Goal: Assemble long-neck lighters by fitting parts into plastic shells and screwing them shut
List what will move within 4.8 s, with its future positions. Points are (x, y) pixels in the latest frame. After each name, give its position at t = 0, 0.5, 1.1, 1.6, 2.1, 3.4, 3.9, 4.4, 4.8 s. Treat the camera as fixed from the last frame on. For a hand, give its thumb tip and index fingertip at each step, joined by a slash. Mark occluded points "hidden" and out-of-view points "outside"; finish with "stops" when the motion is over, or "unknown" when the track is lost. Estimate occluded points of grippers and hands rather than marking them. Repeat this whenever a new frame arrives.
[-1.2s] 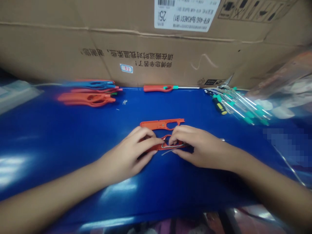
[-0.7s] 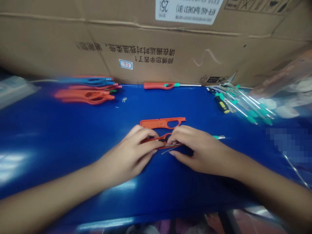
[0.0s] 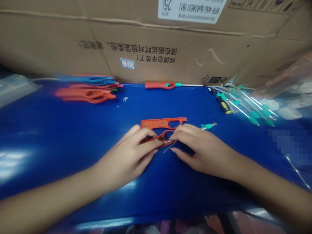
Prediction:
right hand: (175, 148)/(170, 144) (174, 149)/(171, 145) (173, 150)/(169, 146) (174, 148)/(170, 146) (178, 144)/(174, 146) (179, 144)/(176, 148) (179, 145)/(176, 150) (178, 145)/(175, 150) (219, 100)/(214, 99)

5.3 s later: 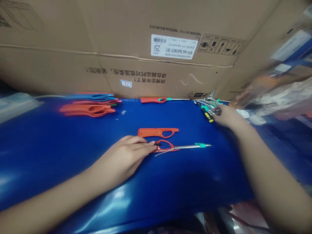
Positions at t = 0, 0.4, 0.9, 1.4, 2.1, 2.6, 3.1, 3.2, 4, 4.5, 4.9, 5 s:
green plastic trigger: hidden hidden hidden hidden hidden (189, 123) (180, 127) (173, 136) (161, 150) stops
right hand: (213, 115)/(211, 114) (211, 112)/(208, 107) (210, 112)/(202, 107) (210, 111)/(207, 108) (211, 109)/(211, 109) (187, 120)/(189, 121) (184, 132)/(186, 133) (179, 139)/(180, 140) (169, 151)/(170, 156) stops

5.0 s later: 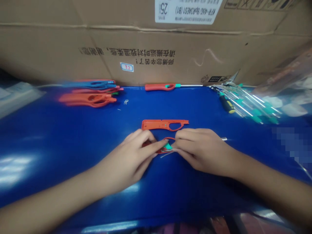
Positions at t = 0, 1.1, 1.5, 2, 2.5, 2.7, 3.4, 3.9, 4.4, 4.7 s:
clear lighter gas tank: hidden hidden hidden (239, 95) (159, 146) (149, 136) (153, 147) stops
left hand: (156, 153)/(169, 144) (148, 154)/(169, 145) (149, 151)/(168, 143) (157, 150)/(168, 138) (157, 154)/(164, 147) (151, 146)/(157, 135) (151, 152)/(157, 146) stops
right hand: (176, 148)/(176, 152) (197, 112)/(196, 115) (240, 107)/(234, 102) (232, 101)/(232, 94) (169, 156)/(160, 141) (170, 154)/(165, 150) (172, 146)/(169, 148) stops

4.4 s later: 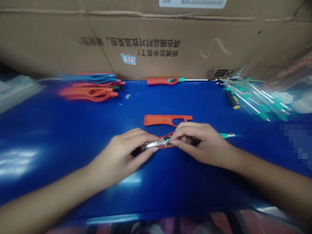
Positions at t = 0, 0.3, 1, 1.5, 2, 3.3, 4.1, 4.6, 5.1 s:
right hand: (174, 141)/(172, 144) (174, 142)/(172, 145) (174, 142)/(172, 146) (173, 142)/(171, 146) (174, 143)/(172, 148) (174, 140)/(173, 144) (178, 140)/(170, 138) (177, 151)/(162, 142) (175, 156)/(161, 140)

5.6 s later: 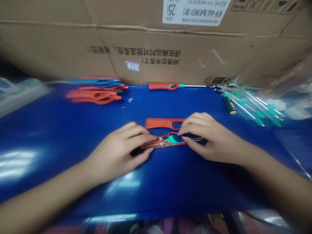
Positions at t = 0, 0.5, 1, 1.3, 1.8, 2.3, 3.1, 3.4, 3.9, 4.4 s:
orange lighter shell with metal neck: (164, 141) (165, 140) (166, 142) (166, 142) (162, 143) (162, 142) (162, 142) (161, 142) (163, 143) (162, 135)
orange shell cover half: (167, 124) (167, 123) (169, 124) (165, 135) (162, 141) (162, 140) (162, 140) (161, 140) (163, 141) (162, 133)
left hand: (151, 149)/(160, 140) (151, 149)/(166, 143) (147, 140)/(160, 125) (149, 145)/(158, 130) (151, 149)/(155, 138) (151, 148)/(156, 136) (151, 148)/(155, 138) (150, 148)/(155, 136) (154, 150)/(160, 142) (150, 142)/(154, 137)
right hand: (185, 139)/(178, 137) (184, 134)/(179, 135) (187, 121)/(188, 123) (181, 129)/(178, 126) (174, 148)/(170, 136) (175, 145)/(167, 132) (173, 147)/(167, 134) (175, 146)/(168, 132) (176, 145)/(175, 142) (180, 136)/(181, 132)

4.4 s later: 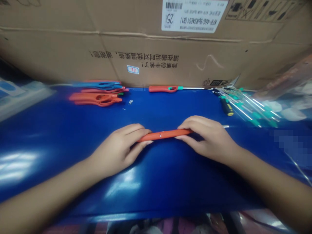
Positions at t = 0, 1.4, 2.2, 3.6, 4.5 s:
orange lighter shell with metal neck: (161, 136) (163, 154) (160, 141) (159, 134) (151, 131)
orange shell cover half: (161, 134) (163, 152) (160, 140) (159, 132) (152, 130)
left hand: (150, 143)/(153, 138) (160, 161)/(169, 151) (154, 149)/(159, 139) (153, 143)/(156, 136) (147, 138)/(151, 129)
right hand: (179, 137)/(179, 133) (172, 157)/(165, 150) (176, 144)/(177, 140) (181, 132)/(179, 129) (188, 126)/(186, 109)

